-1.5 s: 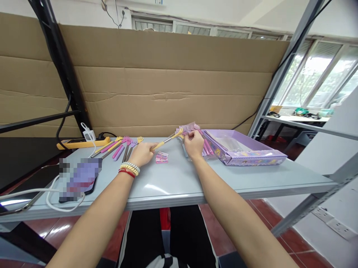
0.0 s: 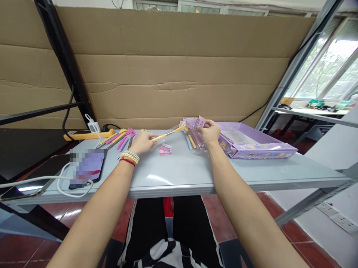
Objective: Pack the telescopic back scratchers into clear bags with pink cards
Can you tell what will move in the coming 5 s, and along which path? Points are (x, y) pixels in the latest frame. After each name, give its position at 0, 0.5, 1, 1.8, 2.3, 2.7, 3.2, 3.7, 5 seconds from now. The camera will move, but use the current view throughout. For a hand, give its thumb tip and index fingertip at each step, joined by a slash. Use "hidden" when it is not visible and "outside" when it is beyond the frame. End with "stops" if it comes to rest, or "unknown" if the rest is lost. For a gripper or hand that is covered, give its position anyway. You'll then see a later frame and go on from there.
yellow back scratcher in clear bag: (169, 133) (169, 134) (169, 135) (169, 135) (170, 134) (175, 137) (176, 142) (170, 136) (183, 133)
left hand: (156, 144)/(159, 138) (155, 145)/(160, 139) (155, 146)/(161, 140) (156, 147)/(162, 140) (159, 147)/(163, 141) (165, 149)/(166, 149) (165, 159)/(165, 155) (168, 146)/(163, 142) (163, 132)/(162, 136)
right hand: (196, 126)/(199, 122) (197, 122)/(195, 121) (194, 124)/(196, 124) (191, 129)/(193, 126) (193, 123)/(192, 128) (200, 123)/(197, 126) (196, 123)/(196, 124) unknown

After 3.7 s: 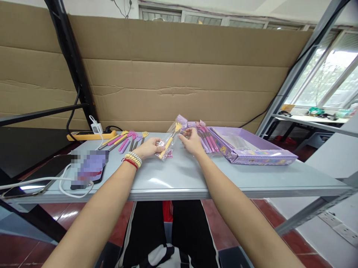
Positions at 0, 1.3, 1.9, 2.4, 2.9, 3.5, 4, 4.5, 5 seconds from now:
yellow back scratcher in clear bag: (171, 139) (184, 137) (181, 139) (184, 140) (182, 140) stops
left hand: (170, 149)/(164, 146) (165, 136)/(164, 139) (166, 143)/(165, 144) (167, 144)/(167, 146) (166, 146)/(166, 147) (161, 147)/(162, 147) (158, 149)/(158, 149) (146, 147)/(140, 144) (142, 148)/(140, 147)

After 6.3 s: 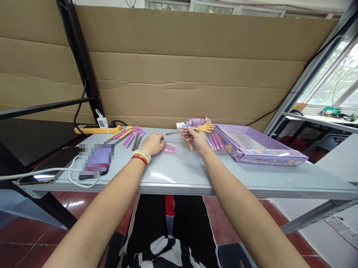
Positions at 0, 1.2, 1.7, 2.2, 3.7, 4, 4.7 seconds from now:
yellow telescopic back scratcher: (189, 130) (189, 137) (187, 138) (185, 139) (192, 129) (196, 129) (191, 133)
yellow handle sleeve: hidden hidden hidden hidden (168, 133) (169, 131) (167, 142)
left hand: (164, 142)/(163, 141) (138, 135)/(125, 133) (137, 134)/(128, 134) (139, 134)/(130, 131) (161, 133)/(162, 136) (140, 200)/(139, 208) (68, 188)/(65, 182)
right hand: (186, 125)/(184, 130) (185, 124)/(186, 136) (182, 126)/(184, 138) (181, 128)/(183, 139) (198, 118)/(194, 128) (207, 119)/(201, 128) (199, 119)/(195, 129)

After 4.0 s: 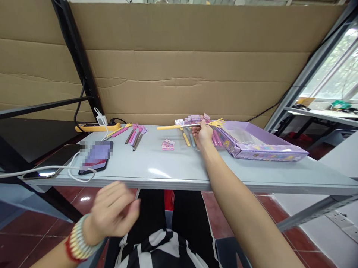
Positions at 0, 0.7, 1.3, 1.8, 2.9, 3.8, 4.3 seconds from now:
yellow telescopic back scratcher: (191, 126) (186, 129) (188, 127) (189, 131) (192, 130) (185, 139) (182, 144)
yellow handle sleeve: (167, 128) (164, 139) (169, 129) (166, 135) (176, 135) (182, 159) (181, 159)
left hand: (135, 194)/(134, 201) (68, 184)/(65, 178) (174, 134)/(167, 129) (170, 134)/(164, 140) (178, 136)/(173, 142) (191, 170)/(180, 163) (188, 171)/(180, 164)
right hand: (204, 116)/(198, 124) (195, 115)/(191, 125) (197, 118)/(195, 125) (221, 115)/(212, 125) (227, 113)/(210, 122) (183, 93)/(187, 114) (179, 104)/(183, 121)

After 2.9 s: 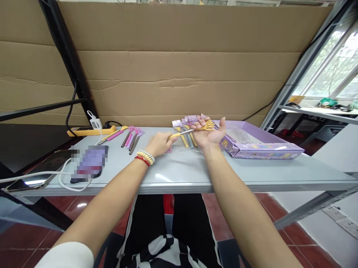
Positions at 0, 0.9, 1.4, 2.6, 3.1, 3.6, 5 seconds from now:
yellow telescopic back scratcher: (190, 131) (183, 141) (180, 146) (196, 125) (206, 141) (194, 139) (205, 145)
yellow handle sleeve: (173, 136) (181, 161) (180, 162) (163, 134) (128, 139) (146, 142) (129, 145)
left hand: (176, 138)/(170, 143) (190, 172)/(179, 166) (187, 173)/(178, 167) (167, 134)/(164, 138) (141, 139)/(143, 140) (166, 143)/(164, 144) (152, 149)/(149, 150)
right hand: (225, 113)/(208, 123) (180, 94)/(184, 115) (176, 105)/(181, 123) (220, 115)/(221, 121) (304, 143)/(308, 139) (246, 129)/(247, 131) (307, 139)/(296, 141)

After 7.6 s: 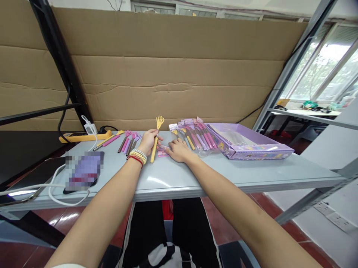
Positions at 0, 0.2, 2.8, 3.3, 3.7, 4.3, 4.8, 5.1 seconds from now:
yellow telescopic back scratcher: (157, 138) (156, 140) hidden (150, 128) (155, 136) (143, 133) (156, 136) (164, 138)
yellow handle sleeve: (154, 152) (153, 153) hidden (153, 146) (160, 150) (153, 147) (155, 150) (163, 153)
clear plastic bag: hidden hidden (238, 139) (229, 106) (161, 119) (150, 124) (169, 134) (172, 136)
right hand: (163, 149)/(169, 149) (164, 149)/(169, 149) (242, 133)/(239, 134) (214, 120)/(213, 120) (162, 146)/(161, 142) (161, 151)/(163, 143) (171, 143)/(168, 137) (163, 143)/(160, 141)

